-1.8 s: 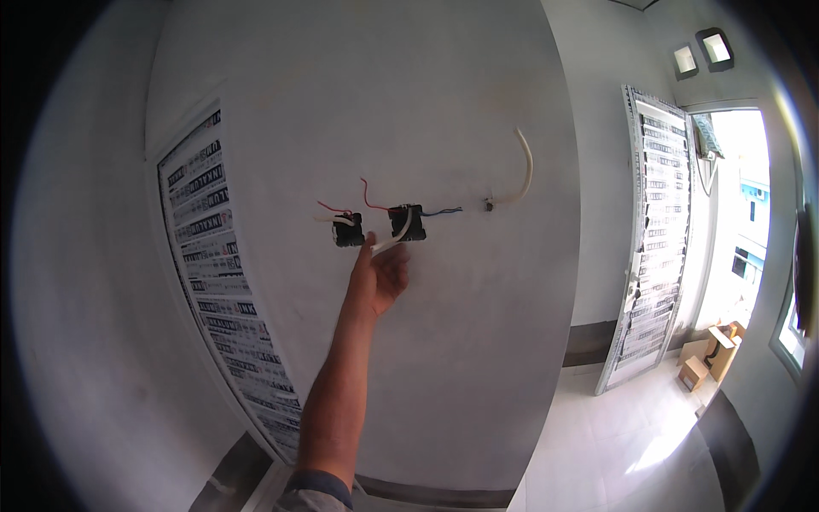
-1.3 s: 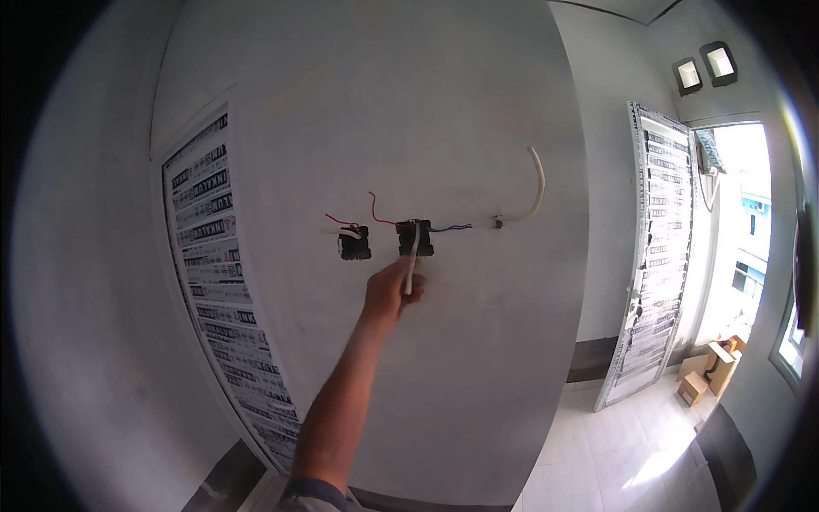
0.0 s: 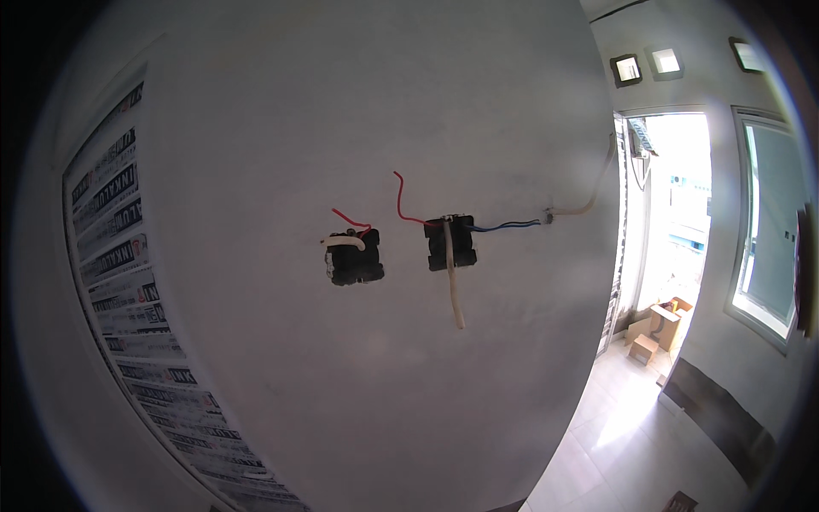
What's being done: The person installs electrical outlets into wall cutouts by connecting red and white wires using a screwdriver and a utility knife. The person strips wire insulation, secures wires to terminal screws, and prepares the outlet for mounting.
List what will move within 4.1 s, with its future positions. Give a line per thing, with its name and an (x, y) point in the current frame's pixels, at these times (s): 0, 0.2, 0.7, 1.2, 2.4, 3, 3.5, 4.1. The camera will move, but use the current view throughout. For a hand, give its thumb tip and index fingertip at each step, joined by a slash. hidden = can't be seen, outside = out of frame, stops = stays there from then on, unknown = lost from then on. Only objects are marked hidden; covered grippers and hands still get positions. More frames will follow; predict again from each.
left hand: outside/(448, 508) outside outside outside outside outside outside outside

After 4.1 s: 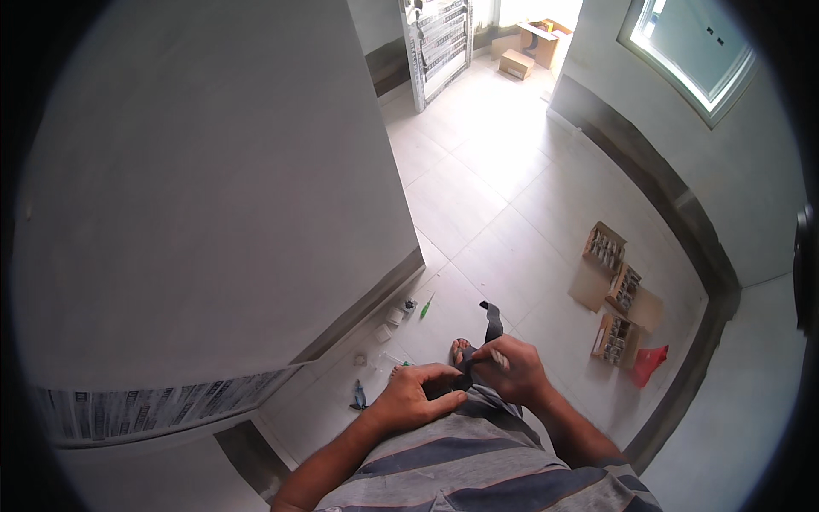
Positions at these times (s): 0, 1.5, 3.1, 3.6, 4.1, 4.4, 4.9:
knife with pale handle: (499, 360) (503, 372) (477, 385) (485, 363) stops
right hand: (475, 369)/(480, 357) (477, 385)/(481, 379) (457, 401)/(458, 378) (460, 391)/(458, 371) (465, 383)/(462, 383) stops

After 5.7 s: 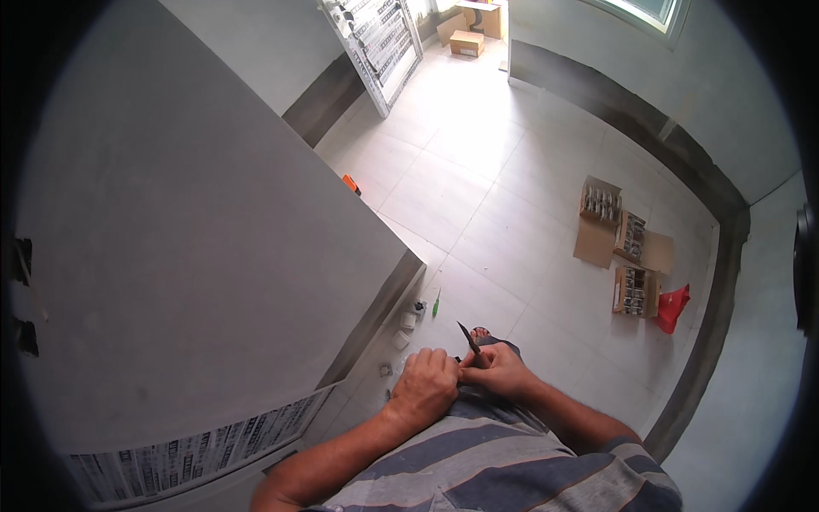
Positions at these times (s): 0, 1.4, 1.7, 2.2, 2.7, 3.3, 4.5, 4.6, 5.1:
knife with pale handle: (475, 347) (492, 339) (485, 355) (466, 368) (459, 369) (461, 371) (494, 367) (495, 367) (491, 381)
left hand: (451, 378)/(446, 373) (457, 367)/(461, 373) (458, 362)/(467, 370) (460, 373)/(469, 370) (462, 383)/(470, 374) (460, 376)/(469, 372) (489, 386)/(490, 363) (493, 386)/(492, 364) (498, 390)/(493, 379)
right hand: (459, 375)/(459, 373) (474, 367)/(472, 366) (481, 367)/(479, 353) (475, 375)/(471, 362) (472, 377)/(473, 365) (467, 376)/(473, 362) (491, 380)/(492, 361) (494, 379)/(494, 361) (494, 380)/(499, 363)

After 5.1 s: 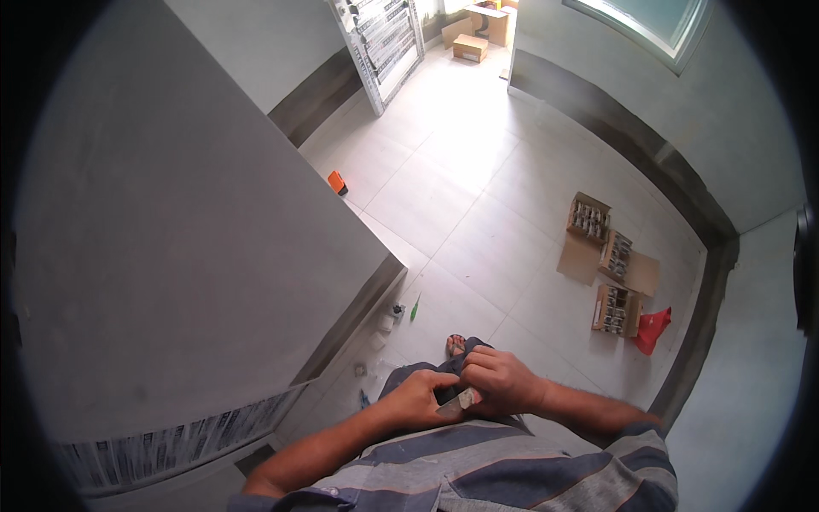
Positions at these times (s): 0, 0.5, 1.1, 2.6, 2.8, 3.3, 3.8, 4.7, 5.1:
knife with pale handle: (461, 402) (484, 365) (483, 372) (471, 361) (498, 331) (487, 336) (495, 328) (505, 354) (519, 354)
left hand: (467, 411)/(463, 399) (480, 397)/(480, 379) (479, 394)/(482, 380) (474, 369)/(470, 355) (471, 364)/(471, 350) (480, 366)/(480, 352) (482, 358)/(478, 361) (488, 362)/(484, 367) (505, 371)/(483, 375)
right hand: (464, 400)/(470, 385) (478, 384)/(480, 373) (482, 384)/(482, 371) (475, 368)/(478, 352) (487, 365)/(476, 341) (484, 366)/(483, 358) (490, 369)/(480, 358) (496, 384)/(506, 368) (502, 384)/(498, 365)

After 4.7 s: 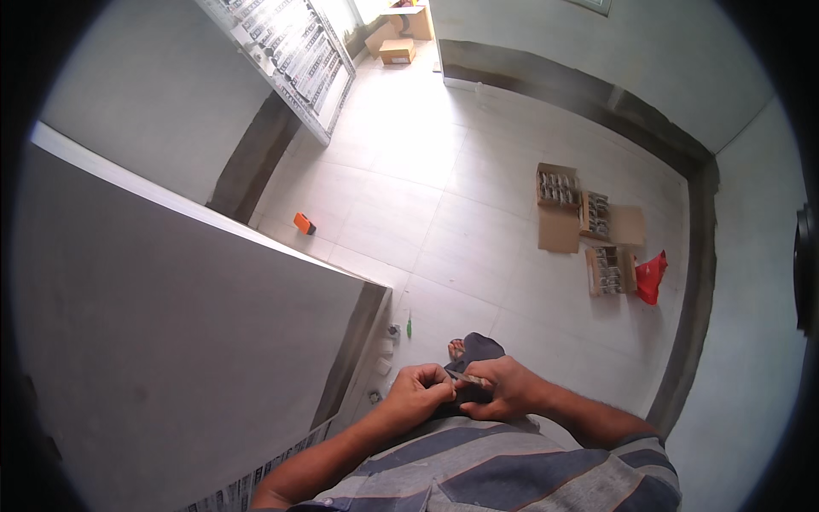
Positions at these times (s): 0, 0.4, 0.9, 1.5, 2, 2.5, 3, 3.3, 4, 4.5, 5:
knife with pale handle: (468, 378) (483, 374) (486, 390) (501, 383) (504, 386) (520, 391) (528, 389) (531, 399) (507, 409) (514, 391) (547, 392)
left hand: (454, 389)/(451, 394) (471, 395)/(452, 401) (465, 393)/(451, 399) (471, 405)/(470, 396) (478, 410)/(477, 402) (472, 416)/(458, 411) (481, 415)/(472, 408) (475, 429)/(472, 423) (457, 430)/(468, 419) (460, 426)/(467, 415) (478, 422)/(478, 416)
right hand: (464, 409)/(473, 390) (470, 408)/(466, 388) (478, 416)/(482, 396) (487, 407)/(485, 395) (491, 409)/(482, 401) (502, 414)/(505, 408) (511, 406)/(516, 398) (520, 413)/(520, 400) (490, 434)/(482, 414) (491, 420)/(490, 403) (525, 413)/(531, 407)

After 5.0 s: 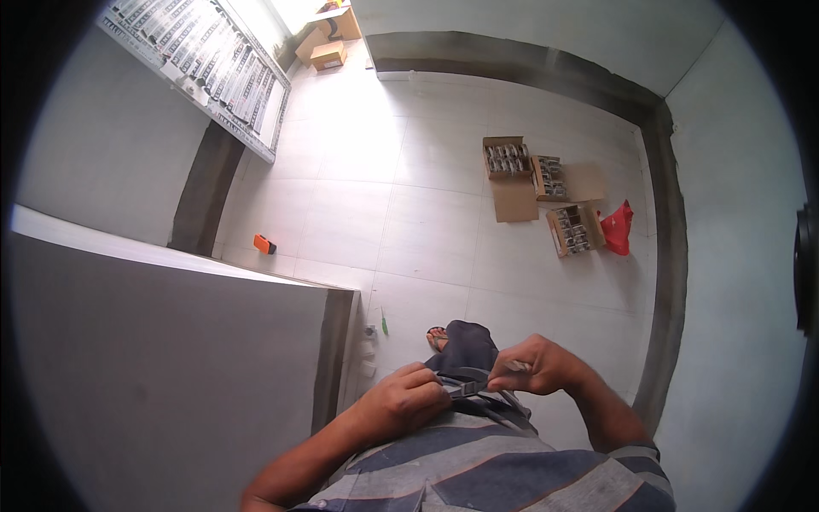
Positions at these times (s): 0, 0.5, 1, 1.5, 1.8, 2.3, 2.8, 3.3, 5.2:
knife with pale handle: (512, 366) (522, 357) (520, 356) (538, 341) (548, 342) (501, 366) (412, 367) hidden (78, 462)
left hand: (445, 409)/(442, 402) (492, 377)/(487, 377) (495, 383)/(488, 384) (474, 393)/(468, 391) (441, 395)/(438, 385) (380, 425)/(378, 417) (390, 418)/(389, 412) (365, 410)/(364, 406) unknown
right hand: (492, 391)/(499, 384) (505, 376)/(509, 363) (503, 377)/(511, 366) (518, 363)/(525, 355) (525, 355)/(526, 352) (485, 387)/(482, 380) (416, 373)/(407, 367) (411, 321)/(412, 315) unknown

